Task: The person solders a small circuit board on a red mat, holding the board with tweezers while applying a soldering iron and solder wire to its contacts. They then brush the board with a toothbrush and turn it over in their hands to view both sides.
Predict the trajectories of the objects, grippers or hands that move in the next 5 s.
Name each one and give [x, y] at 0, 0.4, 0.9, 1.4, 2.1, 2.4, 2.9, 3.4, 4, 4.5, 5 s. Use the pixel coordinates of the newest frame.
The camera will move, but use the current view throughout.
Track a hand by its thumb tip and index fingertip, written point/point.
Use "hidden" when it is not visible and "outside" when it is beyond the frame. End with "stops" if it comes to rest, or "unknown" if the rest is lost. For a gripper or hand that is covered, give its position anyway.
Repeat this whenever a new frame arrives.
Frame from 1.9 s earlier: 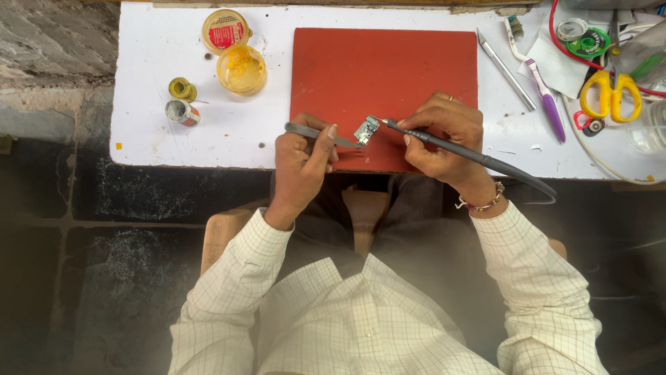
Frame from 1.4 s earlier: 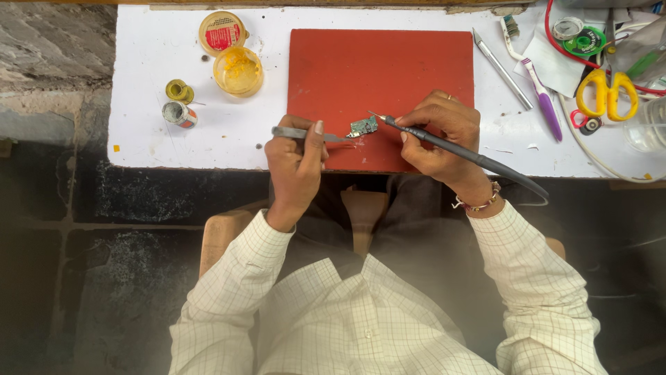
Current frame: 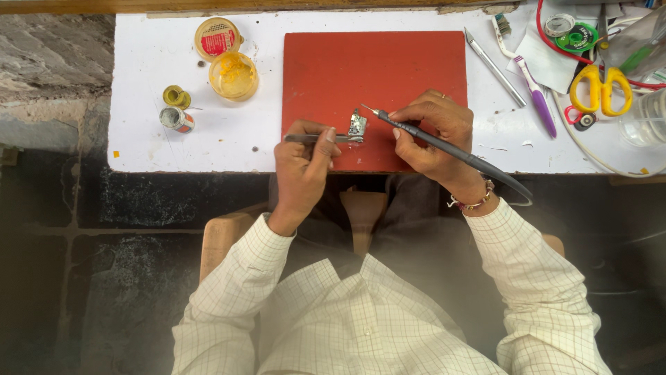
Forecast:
metal tweezers: [319, 139] [309, 133] [307, 130] [308, 131] [310, 131] [310, 131] [311, 131] [311, 131] [315, 134] [305, 124] [321, 121]
black soldering iron: [432, 141] [434, 134] [439, 126] [438, 129] [438, 130] [438, 132] [439, 134] [439, 137] [439, 130] [437, 126] [451, 117]
left hand: [331, 131]/[331, 136] [321, 125]/[321, 130] [317, 122]/[317, 128] [319, 123]/[319, 129] [322, 123]/[323, 129] [323, 124]/[323, 130] [324, 124]/[325, 130] [324, 124]/[325, 131] [328, 129]/[327, 136] [314, 117]/[314, 118] [332, 116]/[334, 119]
right hand: [400, 128]/[397, 119] [406, 126]/[404, 121] [411, 127]/[412, 120] [409, 134]/[409, 123] [410, 135]/[409, 125] [409, 137]/[408, 127] [410, 140]/[409, 130] [410, 143]/[409, 134] [413, 135]/[413, 126] [405, 127]/[407, 113] [425, 113]/[429, 99]

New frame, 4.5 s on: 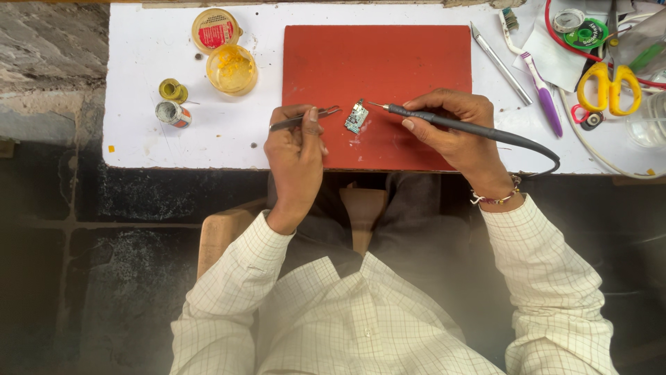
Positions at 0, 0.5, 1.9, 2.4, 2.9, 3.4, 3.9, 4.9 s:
metal tweezers: [304, 119] [320, 116] [312, 116] stops
black soldering iron: [439, 121] [454, 111] [436, 139] stops
left hand: [312, 112]/[313, 112] [331, 110]/[333, 113] [323, 111]/[326, 112] stops
right hand: [406, 121]/[408, 108] [427, 107]/[431, 93] [405, 140]/[404, 127] [403, 140]/[403, 127] [405, 137]/[405, 125] stops

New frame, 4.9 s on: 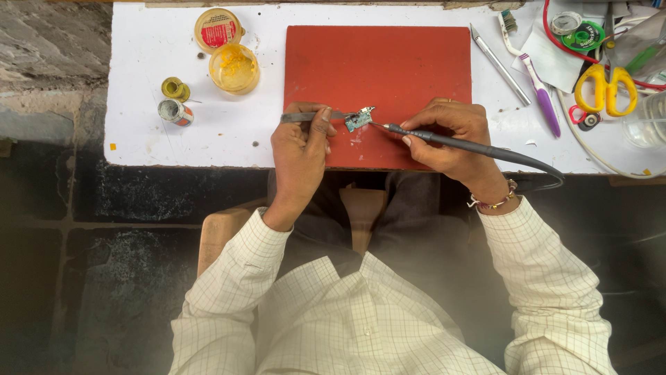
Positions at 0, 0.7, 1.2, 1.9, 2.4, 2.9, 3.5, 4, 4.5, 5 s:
small green circuit board: [358, 120] [358, 119] [358, 119] [358, 120] [357, 121] [358, 119] [372, 126] stops
black soldering iron: [439, 139] [442, 125] [441, 124] [441, 125] [441, 126] [445, 123] [446, 130] [445, 158] stops
left hand: [326, 111]/[328, 114] [325, 111]/[328, 113] [326, 111]/[328, 113] [325, 111]/[327, 113] [325, 111]/[327, 115] [315, 111]/[315, 116] [328, 117]/[328, 125] [335, 118]/[335, 119] stops
right hand: [409, 135]/[409, 126] [418, 115]/[415, 116] [415, 114]/[412, 119] [414, 115]/[413, 119] [412, 116]/[411, 119] [420, 112]/[418, 115] [418, 126]/[421, 117] [415, 145]/[420, 141] stops

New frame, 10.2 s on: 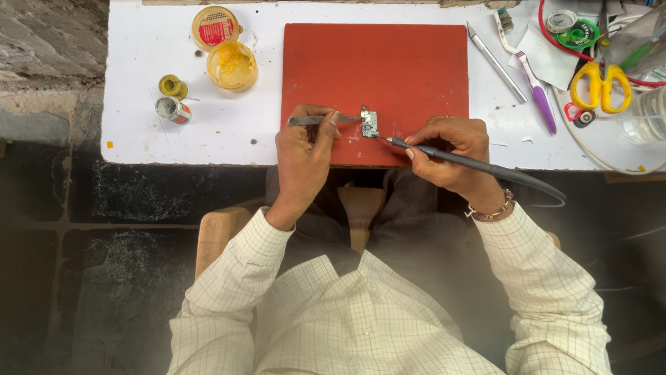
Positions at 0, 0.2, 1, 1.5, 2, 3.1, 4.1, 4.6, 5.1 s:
metal tweezers: [324, 120] [324, 120] [324, 119] [325, 119] [325, 119] [326, 118] [301, 115] [306, 114] [308, 116]
black soldering iron: [443, 155] [445, 155] [447, 155] [450, 155] [450, 155] [464, 148] hidden hidden hidden
left hand: [335, 116]/[335, 116] [335, 116]/[335, 117] [335, 115]/[335, 116] [335, 115]/[336, 116] [335, 115]/[336, 116] [333, 112]/[333, 115] [306, 108]/[302, 108] [314, 103]/[308, 104] [316, 104]/[311, 107]
right hand: [413, 147]/[414, 142] [415, 147]/[416, 143] [418, 146]/[419, 143] [418, 145]/[421, 142] [419, 145]/[421, 143] [431, 134]/[437, 128] unknown

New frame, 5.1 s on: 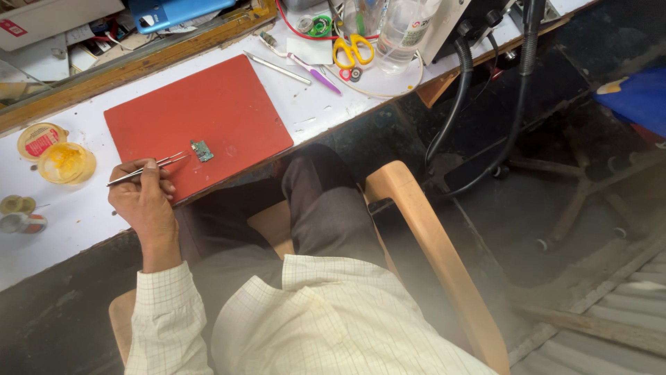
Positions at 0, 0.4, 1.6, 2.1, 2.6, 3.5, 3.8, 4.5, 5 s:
metal tweezers: [148, 169] [147, 169] [131, 180] outside outside outside stops
purple and white toothbrush: [301, 64] [301, 64] [301, 64] [301, 64] [301, 64] [301, 64] [300, 65] [495, 49] hidden
left hand: [150, 157]/[148, 161] [150, 156]/[147, 161] [131, 175]/[123, 174] outside outside [200, 169]/[191, 153] [199, 158]/[197, 140] [199, 161]/[193, 153] [196, 162]/[192, 154]

